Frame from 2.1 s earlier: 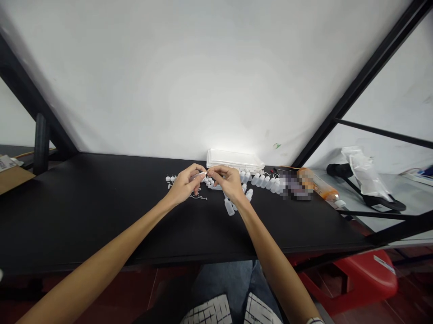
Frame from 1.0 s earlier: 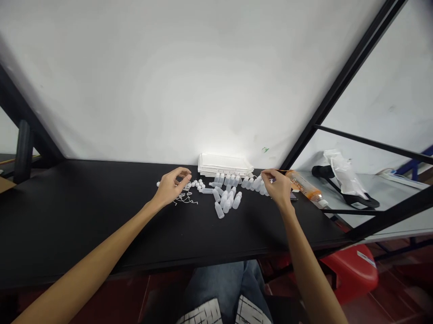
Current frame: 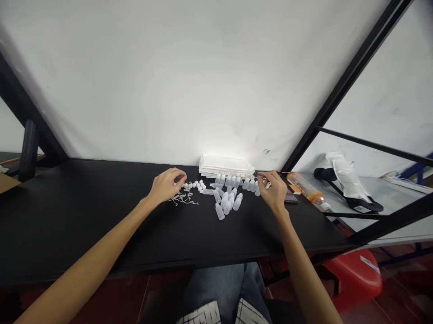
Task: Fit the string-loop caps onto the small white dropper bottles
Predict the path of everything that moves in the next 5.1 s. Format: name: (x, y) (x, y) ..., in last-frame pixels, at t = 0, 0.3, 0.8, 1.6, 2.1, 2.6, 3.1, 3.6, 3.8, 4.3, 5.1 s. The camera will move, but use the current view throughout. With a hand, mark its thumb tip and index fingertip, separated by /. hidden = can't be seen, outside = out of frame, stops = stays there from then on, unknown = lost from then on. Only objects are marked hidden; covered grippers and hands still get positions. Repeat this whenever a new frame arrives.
small white dropper bottle: (208, 192) (208, 192) (206, 191) (173, 172) (182, 178) (185, 181) (186, 182) (187, 186) (187, 186) (186, 187) (190, 178)
white string loop: hidden hidden hidden (190, 193) (194, 188) (203, 179) (197, 180) (194, 184) (194, 186) (191, 186) (198, 179)
left hand: (185, 177)/(186, 179) (173, 177)/(173, 178) (183, 180)/(182, 182) (175, 160)/(177, 167) (186, 168)/(187, 183) (188, 170)/(184, 188) (190, 171)/(182, 189) (193, 175)/(186, 193) (191, 175)/(186, 192) (190, 176)/(184, 193) (196, 180)/(196, 177)
right hand: (261, 176)/(257, 175) (218, 181)/(216, 184) (208, 191)/(208, 190) (195, 193)/(193, 195) (198, 188)/(197, 191) (206, 175)/(203, 177) (198, 179)/(195, 181) (195, 183)/(191, 185) (194, 184)/(189, 184) (190, 188)/(183, 186) (198, 176)/(195, 178)

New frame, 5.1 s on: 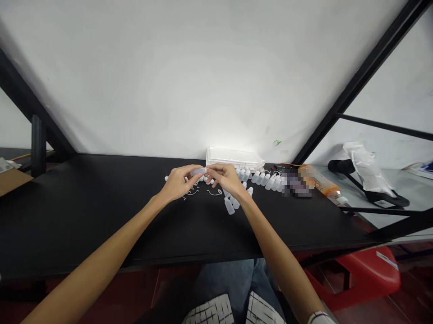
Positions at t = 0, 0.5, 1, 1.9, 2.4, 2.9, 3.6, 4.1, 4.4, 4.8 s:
left hand: (203, 174)/(203, 170) (204, 174)/(203, 182) (206, 176)/(203, 184) (204, 170)/(197, 188) (206, 180)/(211, 175) (208, 181)/(211, 177) (208, 176)/(212, 175) (208, 180)/(211, 174) (208, 181)/(212, 173) (206, 175)/(207, 170)
right hand: (206, 170)/(202, 171) (205, 177)/(203, 176) (207, 175)/(204, 178) (205, 181)/(203, 181) (208, 177)/(208, 184) (209, 182)/(209, 186) (206, 178)/(207, 185) (207, 178)/(206, 185) (206, 178)/(206, 185) (211, 168)/(209, 173)

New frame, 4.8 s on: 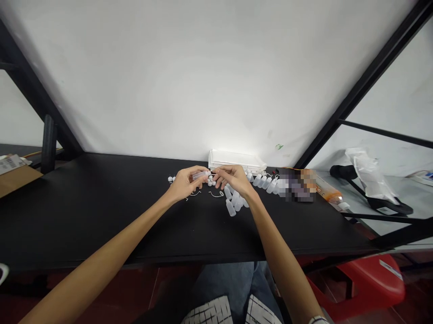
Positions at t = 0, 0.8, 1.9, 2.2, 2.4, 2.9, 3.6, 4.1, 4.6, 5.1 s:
small white dropper bottle: (200, 175) (189, 172) (192, 175) (195, 178) stops
small white bottle cap: hidden hidden (213, 179) (203, 177) (202, 177) (202, 178) (204, 178) (204, 178) (203, 180) (203, 176)
left hand: (209, 177)/(209, 172) (202, 171)/(193, 175) (202, 178)/(197, 178) (206, 181)/(200, 181) (206, 181)/(201, 180) (208, 183)/(203, 186) (207, 182)/(204, 185) (206, 182)/(205, 184) (208, 183)/(203, 188) (210, 182)/(205, 185)
right hand: (214, 170)/(211, 175) (218, 179)/(214, 181) (216, 179)/(212, 184) (208, 175)/(205, 178) (206, 176)/(202, 177) (204, 176)/(203, 182) (205, 181)/(203, 177) (205, 181)/(205, 181) (204, 180)/(204, 181) (205, 176)/(205, 178)

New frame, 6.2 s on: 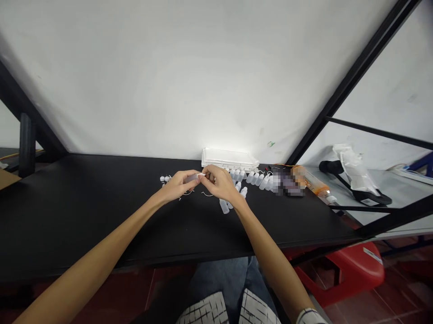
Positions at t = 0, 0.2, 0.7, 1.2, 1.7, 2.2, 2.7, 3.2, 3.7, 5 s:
left hand: (203, 179)/(203, 182) (200, 176)/(204, 179) (200, 179)/(203, 178) (201, 179)/(203, 183) (201, 181)/(202, 177) (201, 182)/(201, 184) (203, 180)/(204, 176) (199, 173)/(197, 175) (201, 176)/(204, 174) (201, 175)/(203, 176)
right hand: (201, 176)/(203, 177) (206, 174)/(206, 173) (203, 171)/(210, 184) (201, 174)/(205, 182) (201, 173)/(212, 185) (201, 175)/(207, 183) (203, 170)/(212, 181) (212, 166)/(211, 165) (205, 172)/(203, 173) (205, 172)/(204, 173)

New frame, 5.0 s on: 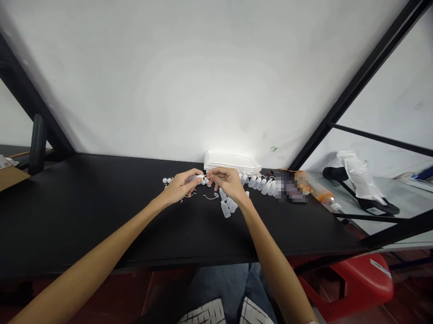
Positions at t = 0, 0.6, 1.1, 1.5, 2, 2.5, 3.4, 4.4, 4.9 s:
small white dropper bottle: (196, 178) (196, 179) (196, 179) (196, 180) (196, 181) (193, 178) (219, 172) (266, 187) (267, 188)
white string loop: (206, 176) (206, 175) (205, 176) (205, 178) (205, 179) (204, 175) (229, 165) hidden hidden
small white bottle cap: (201, 177) (201, 178) (201, 178) (202, 179) (201, 180) (200, 176) (226, 169) hidden hidden
left hand: (203, 178)/(205, 178) (202, 178)/(205, 179) (203, 179)/(205, 179) (204, 180)/(205, 181) (204, 181)/(203, 184) (202, 177)/(200, 175) (199, 176)/(201, 166) (199, 180)/(200, 180) (190, 177)/(191, 181)
right hand: (208, 175)/(206, 176) (208, 175)/(206, 175) (207, 176)/(205, 176) (206, 178)/(206, 177) (203, 180)/(208, 179) (204, 176)/(205, 177) (235, 162)/(234, 165) (264, 180)/(261, 181) (265, 180)/(262, 180)

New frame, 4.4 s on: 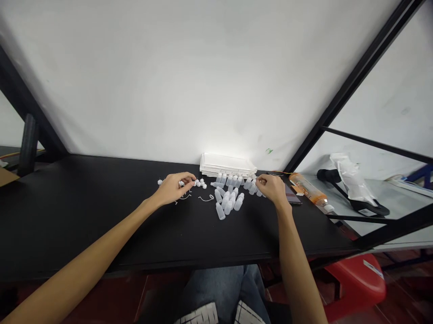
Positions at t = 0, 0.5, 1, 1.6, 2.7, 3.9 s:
small white dropper bottle: (216, 184) (216, 184) (216, 184) (216, 184) (215, 183) (188, 180)
left hand: (194, 182)/(196, 182) (185, 179)/(186, 183) (184, 183)/(185, 184) (180, 185)/(182, 189) (182, 181)/(185, 183) (194, 183)/(194, 181)
right hand: (259, 182)/(256, 182) (260, 181)/(257, 182) (259, 177)/(257, 177) (225, 179)/(224, 182) (222, 179)/(221, 180) (212, 195)/(213, 195)

